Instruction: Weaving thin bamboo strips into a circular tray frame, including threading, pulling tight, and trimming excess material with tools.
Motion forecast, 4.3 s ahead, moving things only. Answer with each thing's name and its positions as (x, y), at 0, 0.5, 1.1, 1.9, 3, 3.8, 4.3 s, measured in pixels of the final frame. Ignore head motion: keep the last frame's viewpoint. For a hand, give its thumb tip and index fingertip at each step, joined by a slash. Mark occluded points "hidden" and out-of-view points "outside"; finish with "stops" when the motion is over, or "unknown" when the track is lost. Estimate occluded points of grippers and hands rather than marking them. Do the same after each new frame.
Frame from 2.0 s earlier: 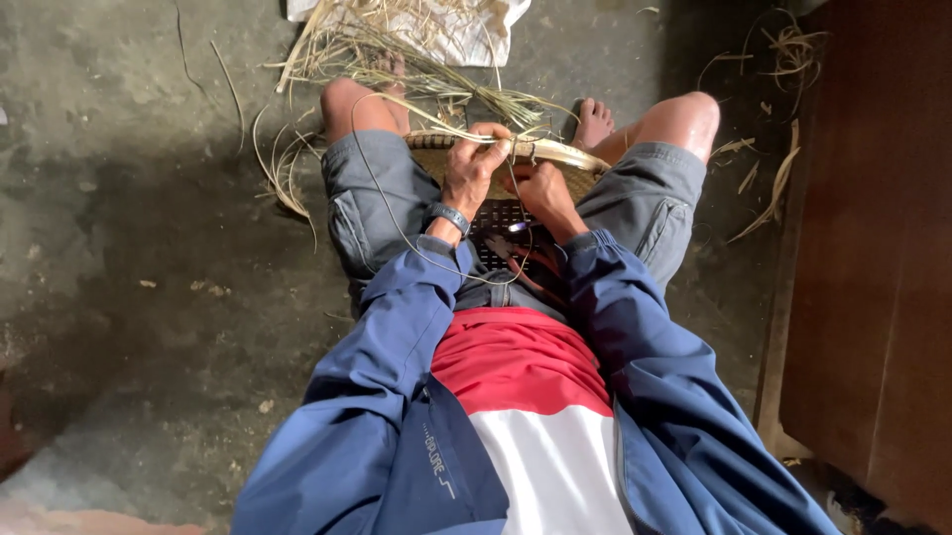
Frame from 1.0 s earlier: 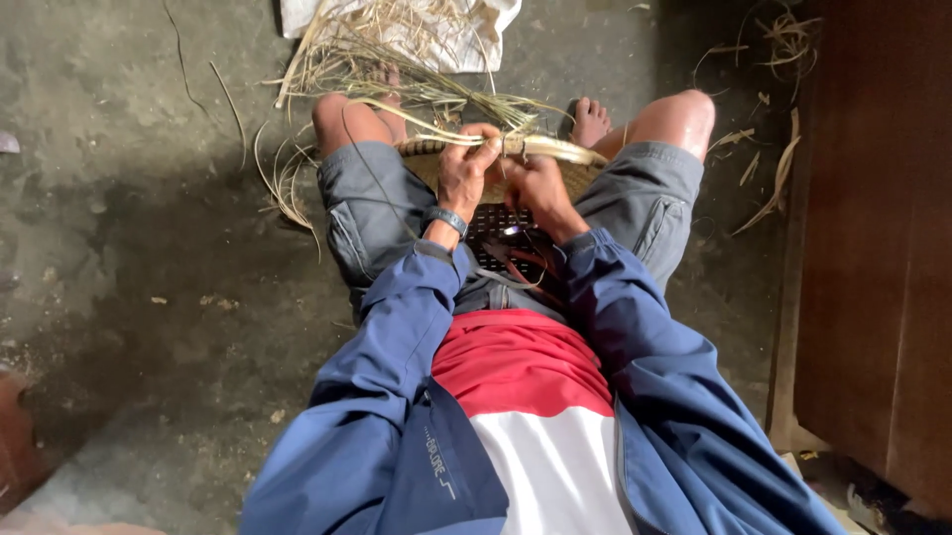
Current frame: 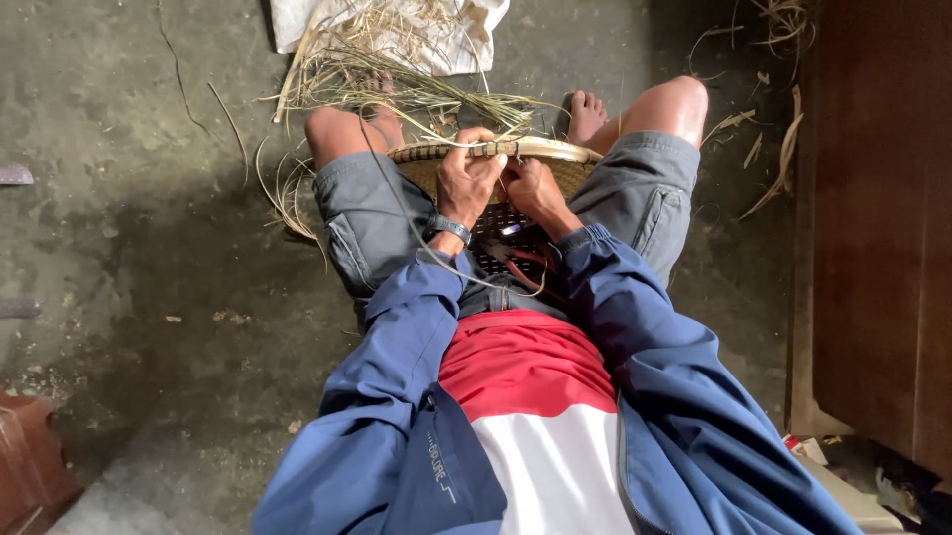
round woven bamboo tray: (498, 169) (498, 172) (502, 167) (502, 176) (494, 171) (483, 139) (480, 142)
red-handled pliers: (515, 263) (515, 263) (515, 263) (515, 263) (501, 270) (505, 266) (573, 142)
long thin bamboo binding strip: (414, 230) (404, 243) (403, 229) (497, 207) (441, 165) (421, 167) (413, 177)
left hand: (502, 158)/(489, 137) (495, 158)/(489, 139) (499, 152)/(493, 136) (499, 169)/(501, 173) (485, 141)/(477, 147) (482, 125)/(484, 131) (481, 126)/(483, 130)
right hand: (506, 174)/(502, 187) (507, 175)/(494, 182) (504, 171)/(501, 182) (549, 213)/(548, 202) (517, 286)/(520, 287) (541, 295)/(525, 275) (582, 232)/(564, 170)

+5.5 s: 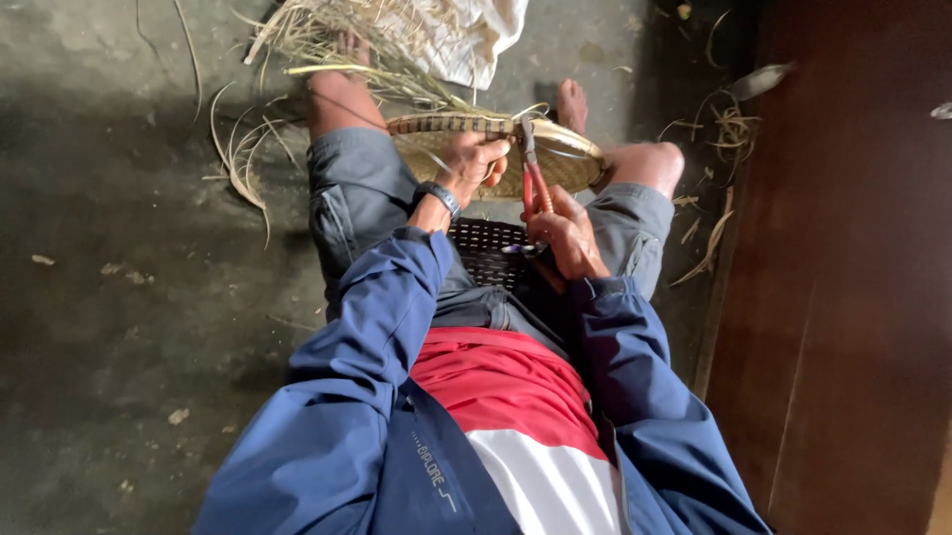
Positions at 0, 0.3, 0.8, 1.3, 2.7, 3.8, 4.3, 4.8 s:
red-handled pliers: (533, 171) (535, 178) (532, 174) (533, 175) (536, 187) (514, 287) (516, 299) (516, 299)
long thin bamboo binding strip: (431, 158) (428, 156) (431, 152) (439, 148) (441, 144) (459, 156) (452, 162) (508, 194)
left hand: (509, 143)/(512, 152) (506, 144)/(510, 146) (508, 148)/(512, 144) (506, 150)/(509, 145) (507, 165)/(509, 164) (510, 161)/(512, 164) (506, 163)/(509, 170) (494, 165)/(479, 154)
right hand: (529, 231)/(531, 246) (524, 234)/(527, 245) (516, 218)/(519, 207) (517, 223)/(514, 207) (522, 240)/(522, 227) (504, 317)/(505, 301) (478, 195)/(479, 182) (501, 221)/(508, 224)

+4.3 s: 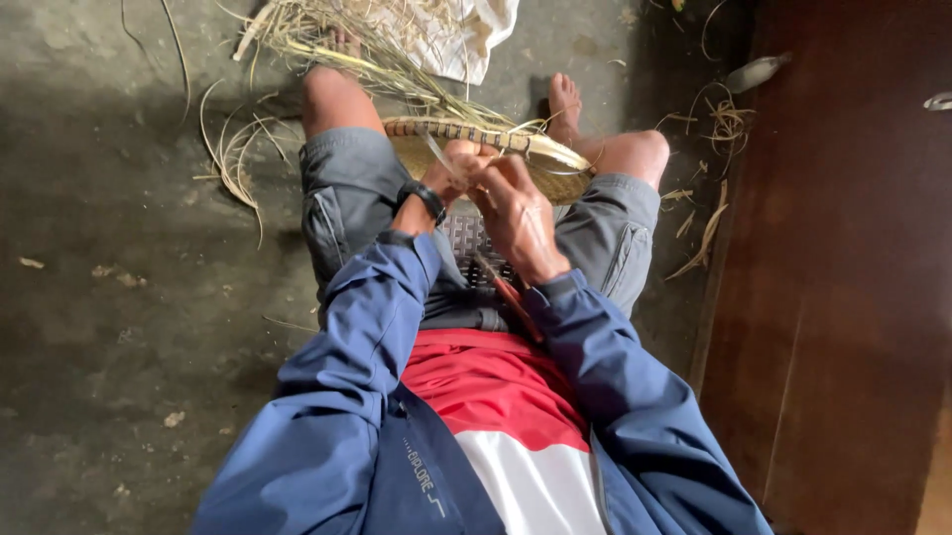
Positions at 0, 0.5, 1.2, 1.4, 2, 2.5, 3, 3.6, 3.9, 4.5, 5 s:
round woven bamboo tray: (491, 159) (491, 160) (487, 163) (487, 162) (482, 162) (490, 159) (496, 162) (495, 166) (500, 169) (499, 164) (509, 166)
long thin bamboo binding strip: (443, 158) (500, 190) (491, 205) (494, 197) (528, 85) (537, 142) (537, 143) (549, 125) (563, 126) (556, 119) (567, 105)
left hand: (498, 158)/(502, 165) (485, 160)/(470, 150) (498, 151)/(488, 139) (493, 154)/(490, 142) (508, 156)/(485, 145) (509, 155)/(498, 143) (518, 162)/(504, 153) (516, 164)/(500, 157) (518, 164)/(506, 159) stops
right hand: (470, 191)/(471, 178) (494, 217)/(500, 220) (489, 218)/(496, 223) (498, 207)/(498, 219) (535, 77)/(539, 94) (539, 153)/(539, 141) (534, 146)/(536, 142) (545, 139)/(549, 140) (546, 146)/(549, 134) (590, 129)/(585, 126) (556, 135)/(558, 136)

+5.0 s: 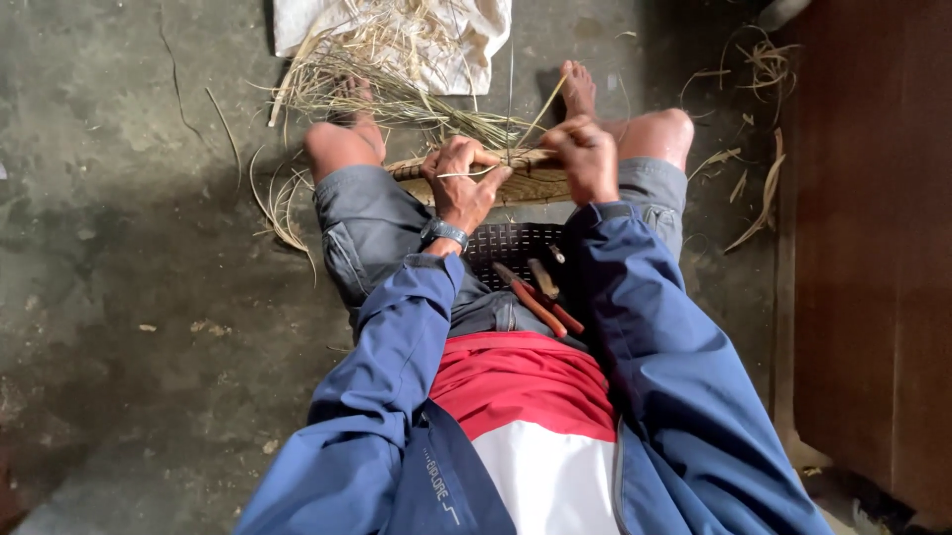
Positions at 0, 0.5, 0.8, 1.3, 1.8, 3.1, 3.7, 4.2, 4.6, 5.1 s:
round woven bamboo tray: (498, 177) (493, 177) (499, 178) (498, 179) (505, 182) (507, 187) (513, 178) (521, 169) (519, 183) (520, 181)
long thin bamboo binding strip: (547, 104) (576, 129) (606, 119) (625, 70) (659, 23) (690, 42) (593, 94) (613, 57) (578, 69) (633, 33)
left hand: (510, 168)/(494, 165) (507, 169)/(490, 167) (509, 167)/(492, 165) (505, 172)/(487, 170) (511, 177)/(494, 173) (510, 178)/(494, 170) (524, 181)/(503, 171) (507, 171)/(486, 163) (514, 177)/(498, 164) (517, 180)/(500, 154)
right hand: (543, 136)/(545, 136) (516, 152)/(515, 143) (527, 140)/(528, 140) (556, 143)/(557, 136) (553, 138)/(549, 140) (521, 167)/(528, 159) (517, 157)/(536, 162) (595, 128)/(598, 139) (530, 151)/(538, 152) (582, 124)/(579, 136)

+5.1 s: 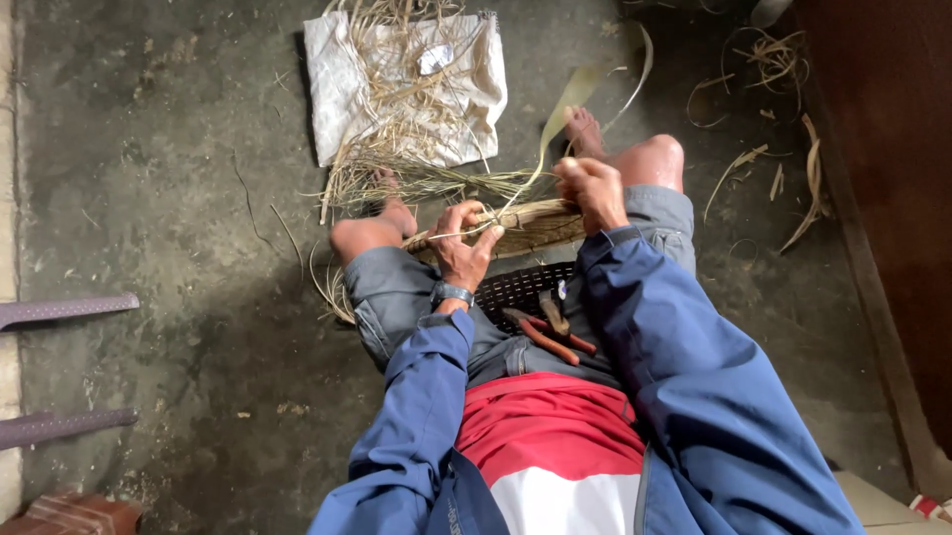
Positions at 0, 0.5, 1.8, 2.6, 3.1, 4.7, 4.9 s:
long thin bamboo binding strip: (583, 82) (546, 95) (524, 178) (513, 205) (501, 204) (623, 72) (532, 139)
left hand: (504, 231)/(483, 213) (502, 230)/(486, 206) (504, 231)/(501, 223) (496, 246)/(488, 219) (479, 254)/(482, 211) (502, 229)/(501, 222) (502, 226)/(499, 224)
right hand: (560, 168)/(561, 178) (510, 195)/(512, 201) (519, 190)/(515, 201) (529, 204)/(504, 195) (487, 234)/(489, 230) outside/(657, 40) (510, 218)/(509, 212)

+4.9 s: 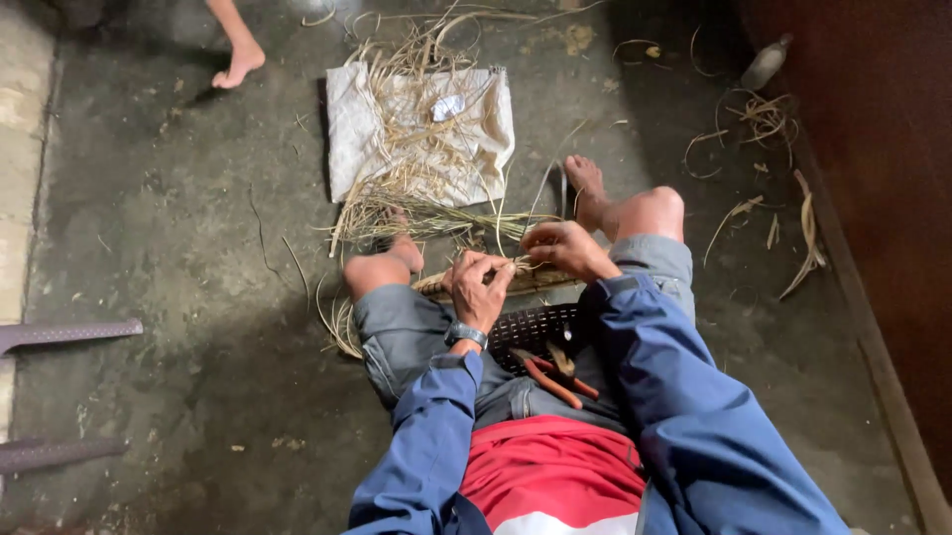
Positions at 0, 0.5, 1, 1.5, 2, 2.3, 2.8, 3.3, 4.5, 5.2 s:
round woven bamboo tray: (509, 278) (514, 275) (514, 278) (513, 279) (515, 280) (517, 277) (520, 276) (514, 255) (511, 261) (513, 272)
long thin bamboo binding strip: (543, 186) (551, 202) (631, 139) (569, 213) (545, 203) (612, 191) (582, 170) (587, 172) (593, 175) (592, 186)
left hand: (512, 265)/(509, 263) (515, 266)/(509, 262) (515, 271)/(512, 265) (510, 273)/(507, 261) (513, 275)/(508, 260) (511, 272)/(510, 262) (501, 283)/(501, 254) (477, 266)/(471, 253) (502, 264)/(496, 240) (525, 260)/(518, 251)
right hand: (520, 258)/(520, 253) (530, 232)/(542, 234) (554, 216)/(553, 209) (522, 274)/(513, 261) (514, 270)/(517, 266) (582, 202)/(571, 210) (522, 235)/(524, 248) (553, 203)/(552, 214) (552, 216)/(553, 227) (564, 217)/(567, 230)

